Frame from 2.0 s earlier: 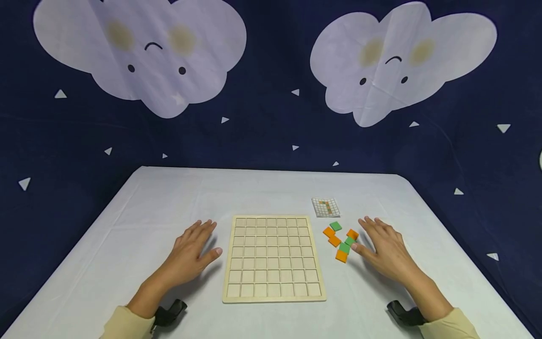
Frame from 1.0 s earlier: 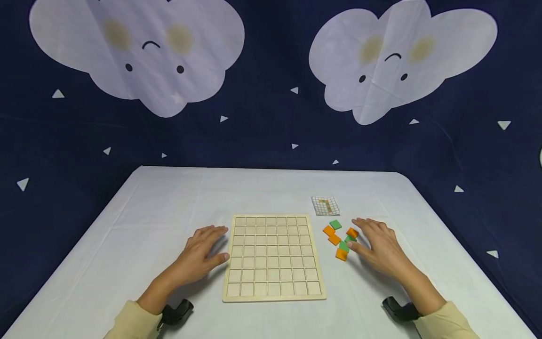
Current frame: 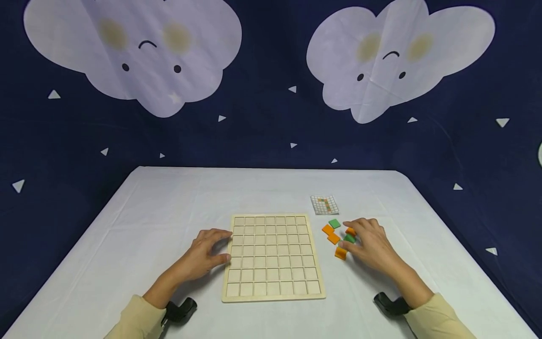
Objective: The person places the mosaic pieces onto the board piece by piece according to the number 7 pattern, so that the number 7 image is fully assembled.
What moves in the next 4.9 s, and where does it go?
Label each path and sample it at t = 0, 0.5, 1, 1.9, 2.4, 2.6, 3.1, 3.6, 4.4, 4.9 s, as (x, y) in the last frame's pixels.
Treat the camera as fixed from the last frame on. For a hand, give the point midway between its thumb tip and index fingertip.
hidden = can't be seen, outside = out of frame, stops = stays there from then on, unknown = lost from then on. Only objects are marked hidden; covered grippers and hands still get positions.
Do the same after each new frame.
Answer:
orange square tile: (334, 238) (334, 238) (334, 238) (334, 238) (333, 238) (332, 239) (332, 241) (332, 240) (314, 233) (296, 229)
right hand: (343, 235) (342, 234) (340, 234) (337, 239) (335, 241) (335, 241) (334, 242) (335, 241) (317, 235) (299, 230)

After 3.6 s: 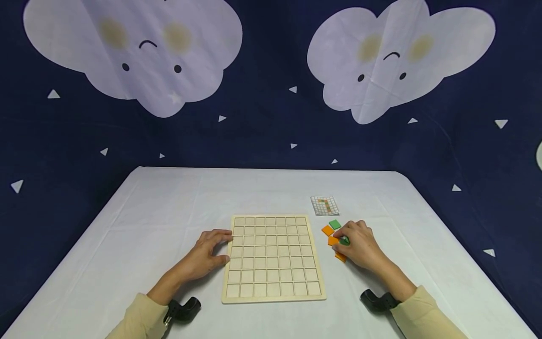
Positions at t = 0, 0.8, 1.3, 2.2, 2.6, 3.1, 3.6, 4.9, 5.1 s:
orange square tile: (333, 241) (315, 234) (296, 229) (267, 224) (262, 223) (259, 225) (259, 228) stops
right hand: (335, 242) (317, 236) (299, 231) (270, 225) (264, 225) (261, 226) (260, 229) stops

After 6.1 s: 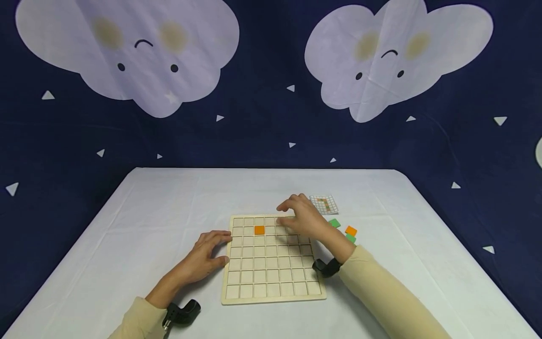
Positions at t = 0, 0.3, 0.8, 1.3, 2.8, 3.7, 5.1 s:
green square tile: (335, 223) hidden hidden hidden (334, 224) (336, 225) (324, 221)
right hand: (278, 217) (292, 214) (309, 213) (325, 216) (335, 224) (340, 226) (327, 223)

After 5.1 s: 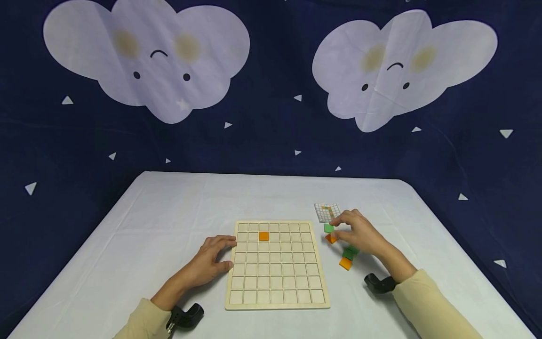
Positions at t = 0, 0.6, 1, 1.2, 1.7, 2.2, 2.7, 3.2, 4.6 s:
green square tile: (329, 228) (313, 227) (302, 228) (294, 228) (279, 230) (273, 230) (274, 231) (274, 233) (274, 236)
right hand: (332, 231) (317, 229) (306, 231) (298, 231) (282, 232) (276, 232) stops

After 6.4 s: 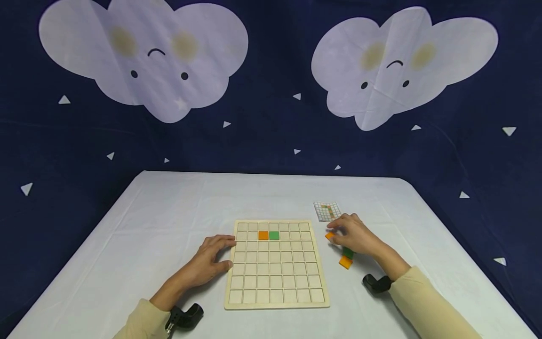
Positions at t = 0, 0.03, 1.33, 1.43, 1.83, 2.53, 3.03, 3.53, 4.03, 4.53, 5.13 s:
orange square tile: (330, 236) (330, 236) (332, 239) (332, 239) (332, 239) (327, 234) (316, 230) (304, 228) (293, 230) (287, 231) (286, 233)
right hand: (330, 235) (331, 235) (336, 240) (336, 240) (336, 240) (331, 236) (320, 232) (309, 230) (297, 231) (291, 233) (289, 235)

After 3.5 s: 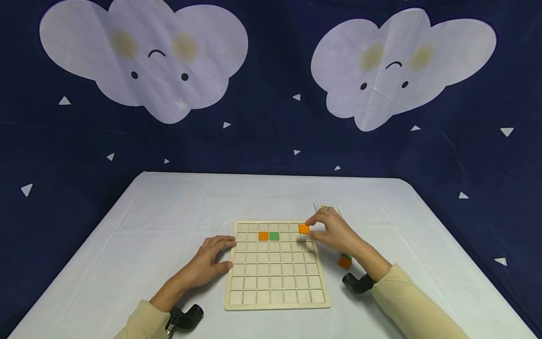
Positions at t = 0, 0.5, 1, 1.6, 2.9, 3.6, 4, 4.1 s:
orange square tile: (304, 229) (293, 230) (287, 231) (286, 233) stops
right hand: (309, 231) (297, 232) (291, 234) (289, 235) (287, 238) (287, 238) (288, 235) (289, 233)

